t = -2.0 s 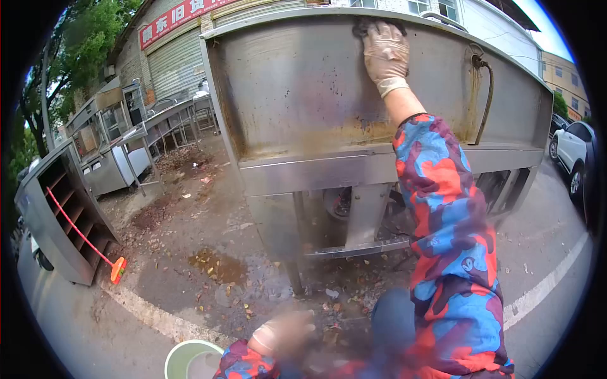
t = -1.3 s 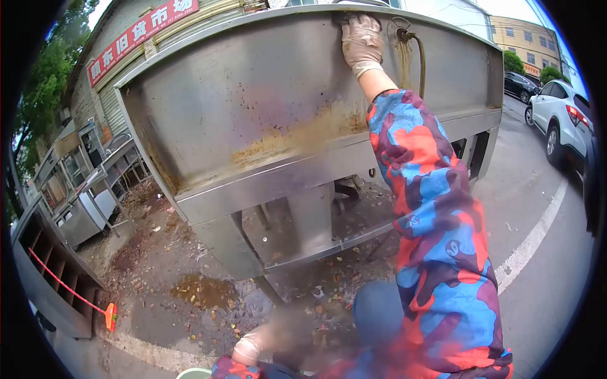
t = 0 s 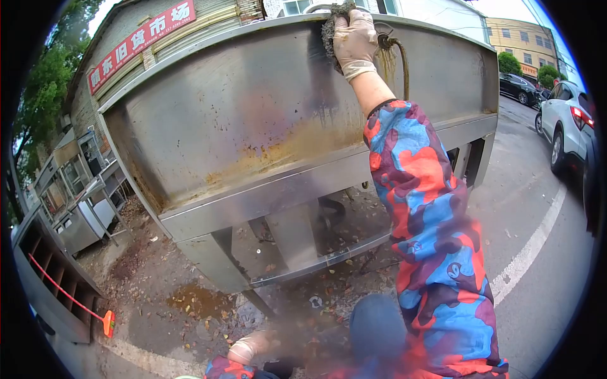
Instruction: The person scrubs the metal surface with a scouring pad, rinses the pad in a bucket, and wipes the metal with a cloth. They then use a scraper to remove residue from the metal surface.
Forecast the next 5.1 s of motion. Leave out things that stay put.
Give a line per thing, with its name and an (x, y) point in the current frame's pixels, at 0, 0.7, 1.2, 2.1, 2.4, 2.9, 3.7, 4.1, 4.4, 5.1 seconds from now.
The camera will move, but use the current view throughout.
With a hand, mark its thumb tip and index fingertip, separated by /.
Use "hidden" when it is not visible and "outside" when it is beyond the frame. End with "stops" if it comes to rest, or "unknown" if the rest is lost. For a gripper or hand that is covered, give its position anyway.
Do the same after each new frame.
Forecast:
steel wool scouring pad: (333, 30) (305, 29) (304, 29) (302, 35) (319, 17) (320, 24) (324, 61) (310, 55) stops
left hand: (281, 343)/(276, 332) (274, 346)/(272, 338) (279, 345)/(278, 337) (278, 346)/(274, 335) (276, 351)/(272, 341) (278, 351)/(275, 339) (270, 350)/(269, 338) stops
right hand: (338, 17)/(346, 14) (305, 29)/(316, 22) (302, 27)/(312, 17) (302, 47)/(305, 32) (313, 27)/(325, 10) (314, 37)/(325, 18) (313, 26)/(326, 34) (321, 21)/(315, 23) (315, 17)/(310, 19) (312, 22)/(310, 22)

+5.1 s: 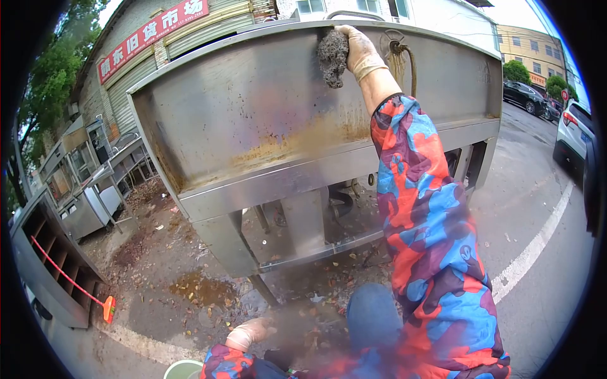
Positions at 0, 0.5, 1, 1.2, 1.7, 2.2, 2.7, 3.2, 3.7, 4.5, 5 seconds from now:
steel wool scouring pad: (332, 56) (329, 58) (330, 57) (329, 57) (319, 45) (375, 44) (381, 64) (389, 63) (387, 62) (394, 58) (389, 65)
right hand: (333, 27)/(331, 27) (332, 27)/(331, 29) (330, 25)/(328, 28) (333, 27)/(329, 29) (302, 50)/(327, 42) (364, 52)/(377, 42) (371, 75)/(383, 66) (381, 73)/(393, 63) (380, 74)/(389, 63) (390, 59)/(403, 52) (387, 71)/(395, 61)

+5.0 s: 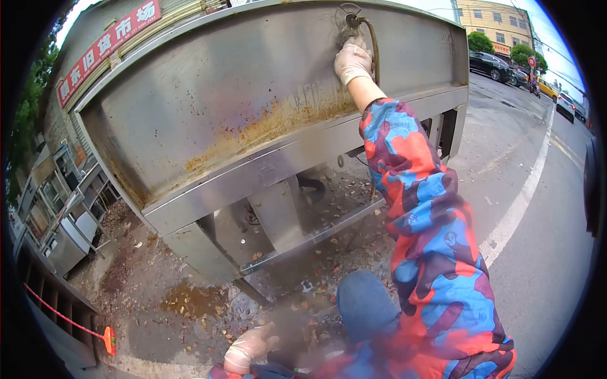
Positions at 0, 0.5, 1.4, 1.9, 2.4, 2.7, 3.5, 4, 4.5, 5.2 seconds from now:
steel wool scouring pad: (346, 40) (343, 52) (360, 43) (365, 41) (370, 44) (356, 66) (355, 72) (340, 77) (335, 82) (304, 90)
right hand: (345, 46)/(352, 36) (341, 64)/(350, 48) (353, 48)/(364, 39) (359, 43)/(374, 38) (364, 41)/(379, 40) (351, 56)/(370, 58) (363, 47)/(381, 54) (354, 45)/(363, 54) (355, 52)/(364, 60) (289, 118)/(281, 108)

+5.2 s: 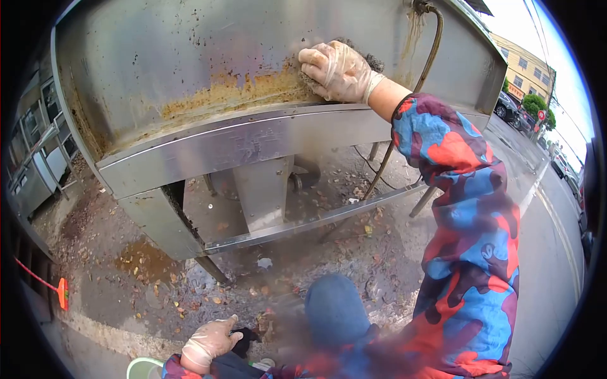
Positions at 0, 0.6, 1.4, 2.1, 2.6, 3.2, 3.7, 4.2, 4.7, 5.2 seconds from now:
steel wool scouring pad: (345, 55) (322, 71) (341, 65) (322, 58) (274, 70) (277, 58) (278, 52) (299, 15) (299, 44) (298, 47)
right hand: (315, 82)/(309, 67) (312, 69)/(313, 58) (337, 63)/(341, 56) (296, 71)/(294, 64) (271, 74)/(269, 68) (273, 56)/(279, 48) (269, 43)/(277, 31) outside (239, 63)/(237, 56) (237, 72)/(234, 66)

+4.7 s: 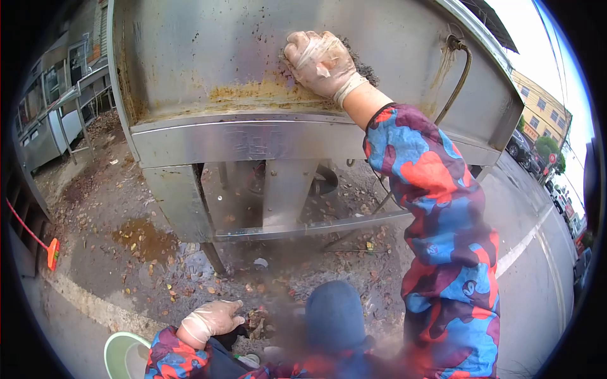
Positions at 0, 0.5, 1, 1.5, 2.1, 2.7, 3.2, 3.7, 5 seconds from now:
steel wool scouring pad: (349, 61) (348, 64) (365, 71) (368, 74) (307, 60) (196, 41) (230, 95) (154, 76) (154, 103)
left hand: (244, 320)/(239, 302) (245, 322)/(241, 305) (237, 328)/(234, 311) (246, 324)/(241, 305) (230, 328)/(227, 309) (229, 324)/(225, 305) (225, 328)/(221, 308) (230, 326)/(227, 308) (197, 351)/(195, 328)
right hand: (293, 66)/(292, 59) (290, 73)/(287, 67) (321, 83)/(319, 76) (322, 91)/(318, 85) (262, 97)/(257, 89) (136, 80)/(137, 72) (235, 95)/(230, 84) (132, 86)/(130, 82) (159, 105)/(152, 93)

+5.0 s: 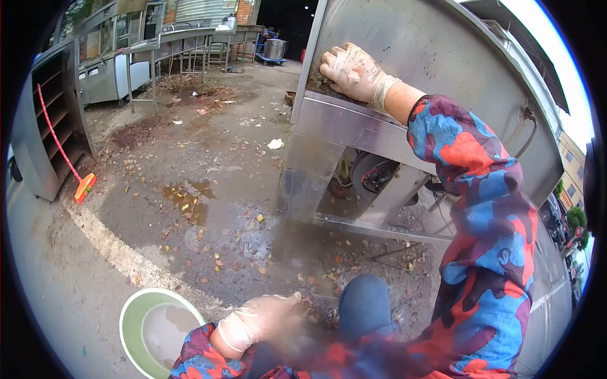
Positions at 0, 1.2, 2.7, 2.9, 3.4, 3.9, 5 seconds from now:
steel wool scouring pad: (328, 81) (449, 74) (342, 283) (338, 282) (286, 273) (163, 342) (179, 341)
left hand: (302, 320)/(297, 297) (300, 305)/(294, 286) (336, 281)/(326, 272) (325, 277)/(323, 271) (273, 283)/(264, 262) (155, 345)/(147, 339) (172, 348)/(165, 340)
right hand: (333, 85)/(330, 71) (456, 63)/(464, 62) (355, 282)/(357, 279) (350, 276)/(352, 278) (355, 260)/(342, 262) (345, 269)/(334, 273) (335, 279)/(329, 283)

